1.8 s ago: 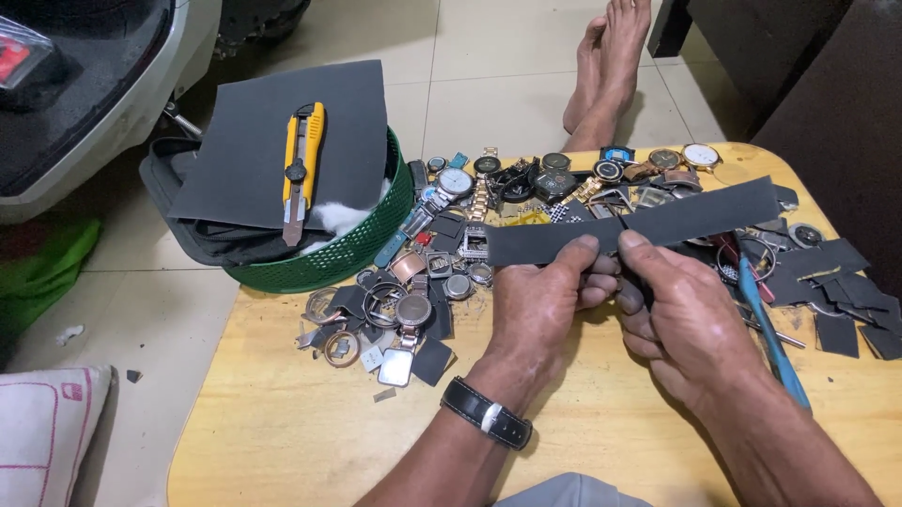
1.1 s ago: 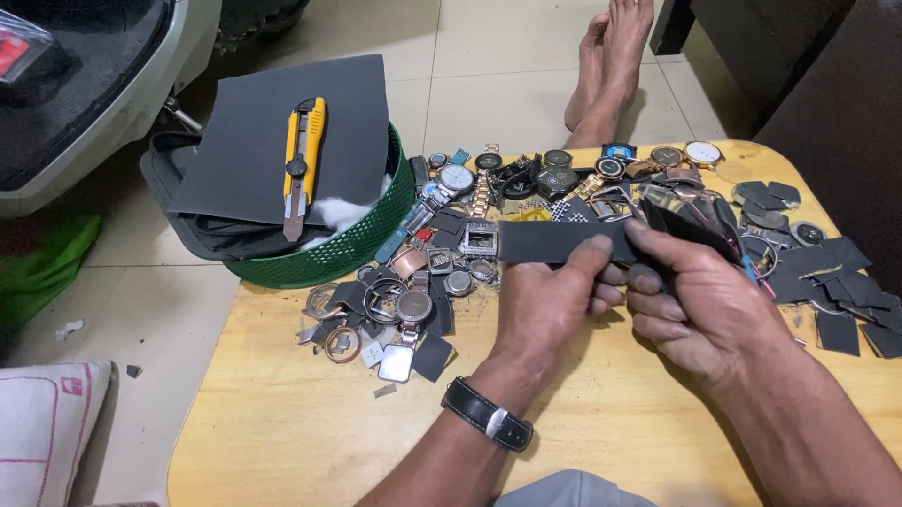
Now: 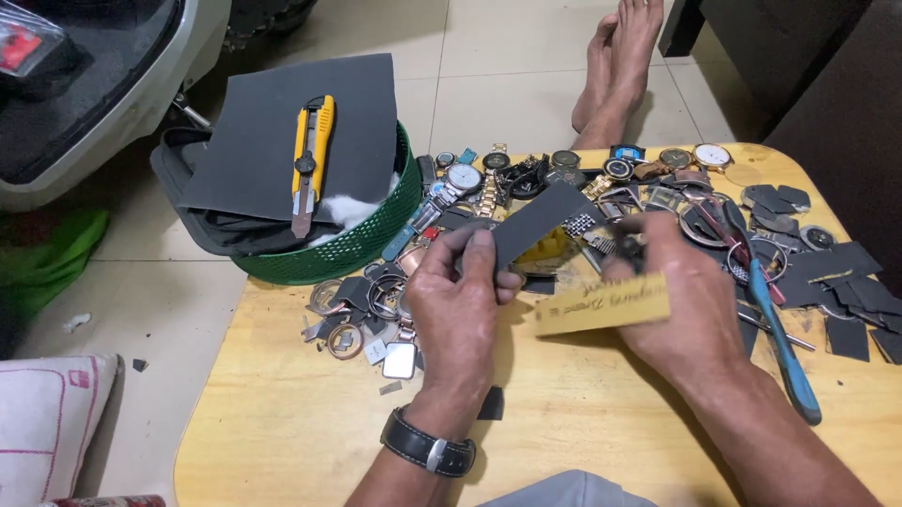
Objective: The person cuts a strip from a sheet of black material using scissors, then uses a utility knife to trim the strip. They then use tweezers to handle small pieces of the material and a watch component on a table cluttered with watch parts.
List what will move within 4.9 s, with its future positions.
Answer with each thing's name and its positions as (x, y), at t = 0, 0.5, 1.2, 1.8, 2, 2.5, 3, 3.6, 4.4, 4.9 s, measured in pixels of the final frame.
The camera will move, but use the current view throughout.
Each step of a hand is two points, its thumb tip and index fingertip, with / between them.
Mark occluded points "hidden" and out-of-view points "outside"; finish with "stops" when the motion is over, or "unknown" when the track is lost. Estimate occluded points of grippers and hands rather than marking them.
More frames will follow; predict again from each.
black sandpaper strip: (533, 225) (550, 231) (563, 232) (540, 255) (529, 256) (491, 231) (488, 237) (486, 238) hidden hidden
sandpaper piece with tan printed back: (602, 304) (558, 375) (558, 375) (558, 375) (558, 375) (558, 375) (559, 375) (574, 330) (624, 273) (660, 265)
black thread snips: (626, 248) (584, 241) (571, 247) (562, 244) (557, 245) (567, 313) (559, 310) (602, 294) (673, 236) (726, 229)
yellow plastic holder: (544, 249) (544, 249) (544, 249) (544, 249) (544, 249) (544, 249) (544, 249) (544, 249) (566, 214) (605, 216)
left hand: (489, 244)/(487, 232) (523, 256)/(515, 236) (534, 258)/(526, 238) (536, 265)/(527, 244) (521, 264)/(516, 244) (469, 230)/(481, 221) (442, 227)/(474, 218) (475, 247)/(454, 218) (574, 235)/(549, 170) (618, 235)/(580, 165)
right hand: (617, 262)/(630, 226) (596, 261)/(575, 291) (578, 257)/(572, 303) (566, 255)/(554, 285) (564, 261)/(565, 295) (513, 376)/(547, 328) (516, 347)/(554, 327) (564, 318)/(567, 312) (643, 256)/(643, 257) (686, 247)/(688, 252)

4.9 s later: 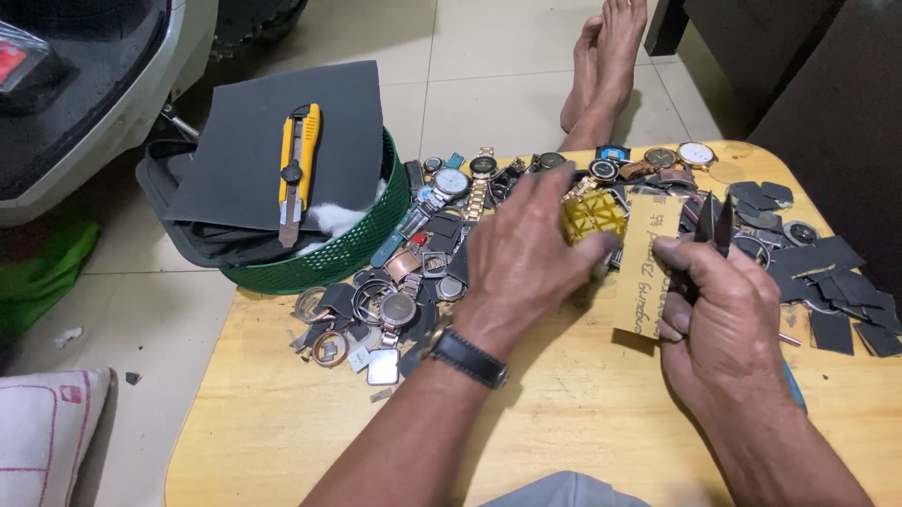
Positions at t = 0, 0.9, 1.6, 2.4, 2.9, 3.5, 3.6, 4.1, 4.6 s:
sandpaper piece with tan printed back: (645, 266) (545, 213) (549, 232) (553, 236) (530, 241) (527, 240) (528, 240) (531, 243) (548, 263)
black thread snips: (713, 228) (575, 234) (544, 255) (541, 256) (566, 242) (752, 173) (774, 167) (677, 214) (658, 237)
yellow plastic holder: (593, 217) (602, 217) (602, 217) (602, 217) (602, 217) (735, 152) (755, 155) (739, 184) (739, 184)
left hand: (607, 235)/(568, 166) (518, 240)/(533, 242) (517, 253)/(529, 256) (513, 264)/(533, 274) (485, 236)/(498, 235) (525, 259)/(510, 234) (528, 260)/(514, 232) (520, 263)/(512, 250) (554, 268)/(542, 263)
right hand: (674, 247)/(676, 252) (591, 243)/(562, 266) (557, 260)/(558, 289) (549, 254)/(558, 285) (559, 257)/(565, 254) (713, 176)/(791, 174) (737, 181)/(792, 174) (656, 219)/(695, 195) (677, 212)/(685, 187)

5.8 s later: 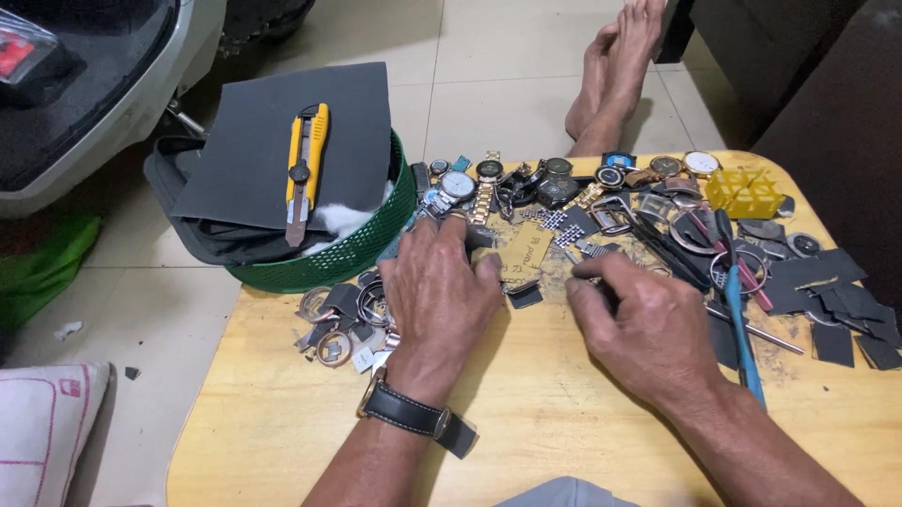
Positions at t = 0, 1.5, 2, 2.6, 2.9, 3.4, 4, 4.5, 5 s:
sandpaper piece with tan printed back: (524, 253) (596, 272) (610, 279) (607, 274) (609, 274) (608, 285) stops
blue toothbrush: (737, 303) (737, 303) (737, 303) (737, 303) (737, 303) (737, 303) (737, 303) (738, 278) (738, 261)
left hand: (484, 259)/(473, 249) (588, 269)/(589, 261) (595, 277)/(598, 270) (589, 279)/(600, 267) (591, 281)/(600, 266) (590, 288)/(606, 273) (599, 288)/(604, 272) (589, 286)/(606, 268) (587, 282)/(606, 269)
right hand: (581, 286)/(581, 281) (660, 275)/(665, 256) (623, 277)/(627, 257) (629, 283)/(624, 248) (631, 282)/(627, 255) (628, 285)/(615, 261) (621, 284)/(618, 261) (706, 241)/(725, 237) (753, 279)/(766, 249)

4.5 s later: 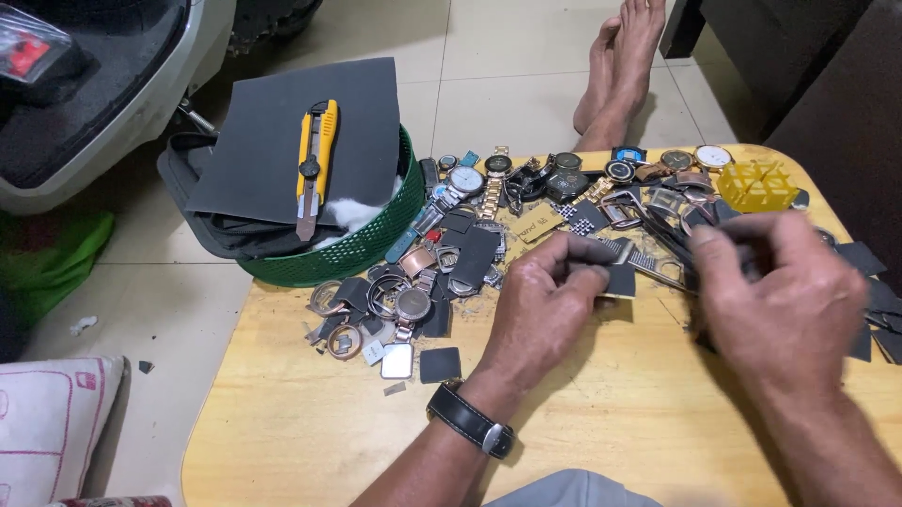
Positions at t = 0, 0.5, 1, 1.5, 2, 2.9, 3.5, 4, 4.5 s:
black sandpaper strip: (476, 255) (476, 255) (476, 255) (476, 255) (476, 255) (471, 231) (561, 240) (550, 243) (550, 243)
blue toothbrush: (744, 249) (750, 255) (801, 283) (791, 259) (806, 299) stops
silver rectangular watch case: (447, 258) (447, 258) (447, 258) (447, 258) (447, 258) hidden hidden hidden (440, 237)
left hand: (597, 281)/(615, 263) (596, 276)/(614, 263) (597, 275)/(618, 262) (607, 278)/(618, 245) (613, 289)/(612, 254) (470, 241)/(464, 217) (539, 224)/(535, 222) (445, 261)/(430, 252) (440, 238)/(432, 227)
right hand: (717, 235)/(736, 231) (765, 274)/(778, 243) (796, 259)/(814, 239) (830, 222)/(836, 226) (633, 280)/(628, 295) (632, 273)/(626, 275) stops

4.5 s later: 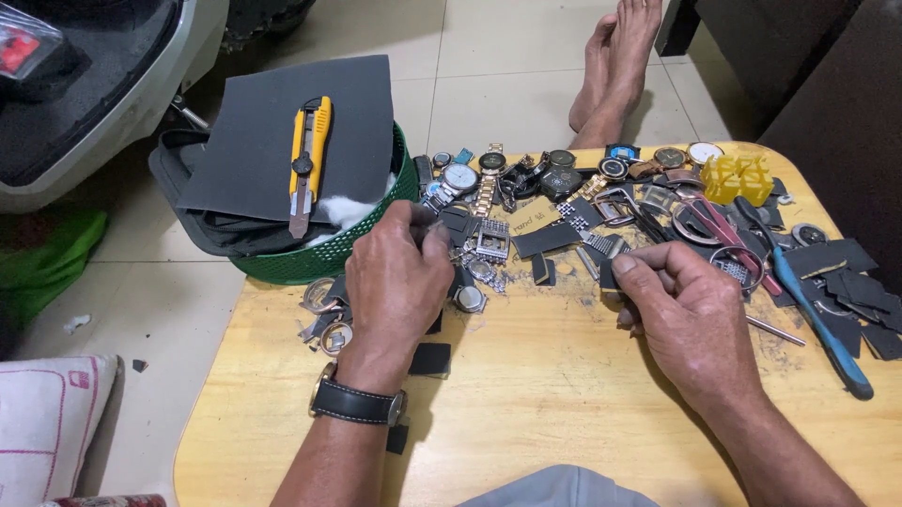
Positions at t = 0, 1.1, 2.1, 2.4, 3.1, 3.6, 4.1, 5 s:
sandpaper piece with tan printed back: (610, 275) (586, 264) (584, 267) (585, 261) (594, 249) (584, 261) (614, 255) (588, 262)
silver rectangular watch case: (434, 234) (590, 288) (585, 287) (587, 281) (590, 273) (587, 276) (591, 267) (589, 281)
left hand: (435, 235)/(427, 224) (577, 278)/(587, 276) (569, 273)/(580, 274) (574, 272)/(581, 276) (585, 280)/(582, 260) (579, 278)/(580, 263) stops
right hand: (622, 270)/(615, 275) (600, 262)/(595, 247) (597, 261)/(602, 250) (598, 258)/(597, 240) (605, 251)/(605, 230) (598, 266)/(604, 233) (628, 247)/(630, 221) (600, 259)/(612, 225)

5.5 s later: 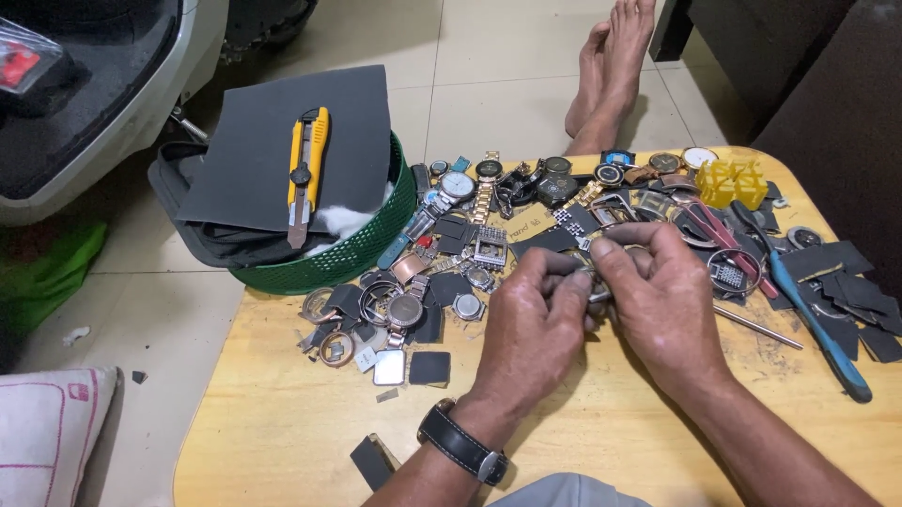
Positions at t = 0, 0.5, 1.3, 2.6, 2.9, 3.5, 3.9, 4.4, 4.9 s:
sandpaper piece with tan printed back: (589, 259) (581, 278) (585, 277) (583, 270) (583, 267) (586, 270) stops
silver rectangular watch case: (593, 287) (577, 273) (581, 280) (585, 288) (584, 285) (586, 285) (592, 284) (599, 287) (588, 274)
left hand: (585, 287)/(586, 277) (571, 275)/(567, 263) (567, 274)/(573, 269) (575, 277)/(577, 270) (574, 278)/(577, 274) (581, 280)/(584, 276) (586, 283)/(587, 278) (592, 286)/(591, 283) (592, 290)/(592, 274)
right hand: (601, 254)/(606, 239) (591, 275)/(594, 249) (596, 275)/(603, 244) (596, 276)/(605, 233) (593, 274)/(597, 242) (600, 263)/(593, 245) (601, 254)/(609, 229) (609, 254)/(609, 236) (603, 266)/(609, 229)

